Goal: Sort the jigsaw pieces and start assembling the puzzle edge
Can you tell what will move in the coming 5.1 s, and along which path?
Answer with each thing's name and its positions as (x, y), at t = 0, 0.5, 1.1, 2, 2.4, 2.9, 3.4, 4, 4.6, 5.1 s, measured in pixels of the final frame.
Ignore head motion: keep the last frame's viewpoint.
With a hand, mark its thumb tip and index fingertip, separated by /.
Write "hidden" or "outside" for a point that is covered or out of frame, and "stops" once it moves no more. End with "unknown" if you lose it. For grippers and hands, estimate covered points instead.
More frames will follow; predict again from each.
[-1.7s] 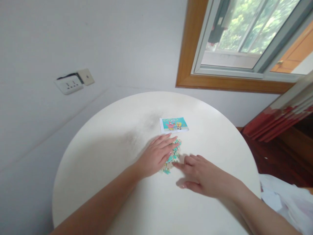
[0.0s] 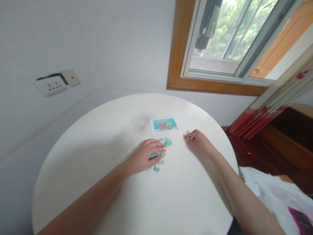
turquoise jigsaw piece: hidden (169, 146) (169, 146) (172, 147) (178, 142) (180, 140) (180, 137) (181, 135) stops
left hand: (161, 157)/(166, 152) (161, 155)/(166, 153) (158, 148)/(164, 142) (155, 145)/(162, 141) stops
right hand: (188, 140)/(184, 138) (174, 141)/(170, 137) (175, 146)/(171, 146) (174, 149)/(171, 146) (183, 145)/(177, 140) (186, 144)/(179, 141) (183, 142)/(176, 138) (171, 159)/(164, 156) (165, 158)/(162, 156) (166, 166)/(161, 160)

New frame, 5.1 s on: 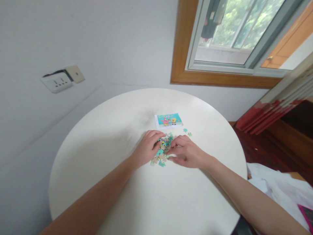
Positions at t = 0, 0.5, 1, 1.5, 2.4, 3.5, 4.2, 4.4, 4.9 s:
beige and green jigsaw piece: hidden (164, 151) (170, 143) (182, 136) hidden (187, 134) (187, 134) hidden hidden
turquoise jigsaw edge piece: (162, 164) (162, 164) (162, 164) (162, 164) (162, 164) (162, 164) (168, 164) (177, 156) (187, 136)
right hand: (171, 160)/(166, 155) (164, 159)/(163, 156) (172, 145)/(169, 145) (188, 135)/(184, 134) (195, 137)/(188, 134) (166, 167)/(163, 166) (173, 166)/(170, 166) (181, 155)/(178, 156) (191, 137)/(188, 136)

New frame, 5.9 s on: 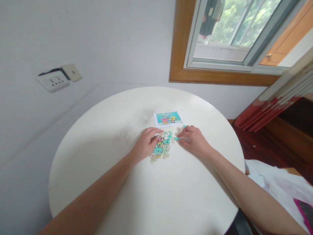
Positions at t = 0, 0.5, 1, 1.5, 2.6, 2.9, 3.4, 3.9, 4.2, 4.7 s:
left hand: (157, 137)/(163, 133) (158, 138)/(163, 133) (158, 138)/(163, 134) (158, 137)/(163, 134) (157, 137)/(163, 133) (157, 137)/(163, 133) (158, 137)/(163, 133) (155, 136)/(162, 132) (150, 133)/(157, 130) (141, 128)/(148, 124)
right hand: (179, 141)/(177, 138) (176, 145)/(171, 141) (173, 152)/(170, 149) (172, 157)/(169, 156) (163, 175)/(157, 170) (179, 165)/(173, 155) (184, 144)/(184, 132) (183, 140)/(183, 128) (180, 142)/(180, 130) (178, 144)/(175, 132)

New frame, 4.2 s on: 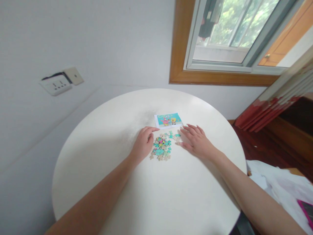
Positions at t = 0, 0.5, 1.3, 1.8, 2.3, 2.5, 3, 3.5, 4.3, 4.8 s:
turquoise jigsaw piece: (178, 136) (178, 136) (175, 140) (185, 133) (187, 134) (187, 134) hidden hidden hidden hidden
turquoise jigsaw piece: hidden hidden hidden hidden hidden hidden hidden (161, 154) (163, 156) (184, 132)
left hand: (151, 135)/(159, 131) (143, 130)/(149, 126) (145, 132)/(151, 128) (147, 132)/(152, 128) (148, 132)/(152, 128) (148, 132)/(153, 128) (147, 132)/(152, 130) (148, 134)/(154, 130) stops
right hand: (181, 144)/(181, 131) (179, 145)/(176, 134) (178, 142)/(174, 139) (186, 133)/(186, 134) (194, 125)/(193, 127) (195, 125)/(195, 127) (171, 150)/(166, 147) (165, 157)/(160, 152) (164, 160)/(163, 154) (187, 134)/(186, 131)

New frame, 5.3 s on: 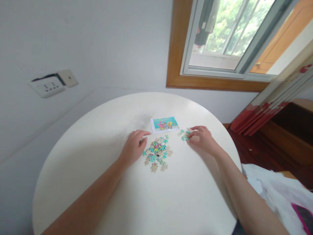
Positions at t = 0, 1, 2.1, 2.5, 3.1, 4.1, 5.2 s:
green patterned jigsaw piece: hidden hidden (163, 150) (162, 152) (179, 135) (185, 133) hidden
pale green jigsaw piece: hidden hidden hidden hidden (156, 141) (142, 142) (146, 140)
left hand: (145, 138)/(150, 135) (146, 155)/(147, 151) (159, 153)/(161, 152) (161, 154)/(160, 146) (156, 144)/(157, 141) (138, 142)/(140, 140) (142, 140)/(145, 138)
right hand: (189, 139)/(189, 138) (171, 153)/(166, 153) (167, 150)/(164, 151) (166, 153)/(165, 155) (182, 136)/(180, 139) (188, 133)/(185, 133) (181, 137)/(176, 135)

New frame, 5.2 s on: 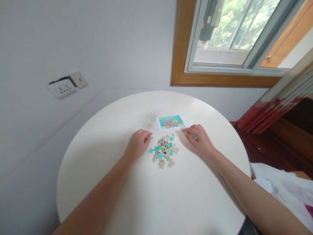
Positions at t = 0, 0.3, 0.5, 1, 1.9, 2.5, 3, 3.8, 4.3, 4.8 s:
pale green jigsaw piece: (152, 138) (152, 138) (154, 138) (170, 137) hidden hidden hidden hidden hidden hidden
left hand: (149, 137)/(152, 136) (147, 136)/(152, 133) (144, 134)/(149, 130) (163, 145)/(170, 141) (156, 140)/(161, 137) (158, 140)/(163, 138) stops
right hand: (187, 135)/(182, 133) (169, 142)/(159, 138) (163, 141)/(154, 138) (172, 135)/(164, 134) (174, 141)/(165, 136) (178, 141)/(170, 135) (187, 138)/(183, 134) (180, 145)/(169, 142) (177, 143)/(169, 138) (185, 138)/(175, 134)

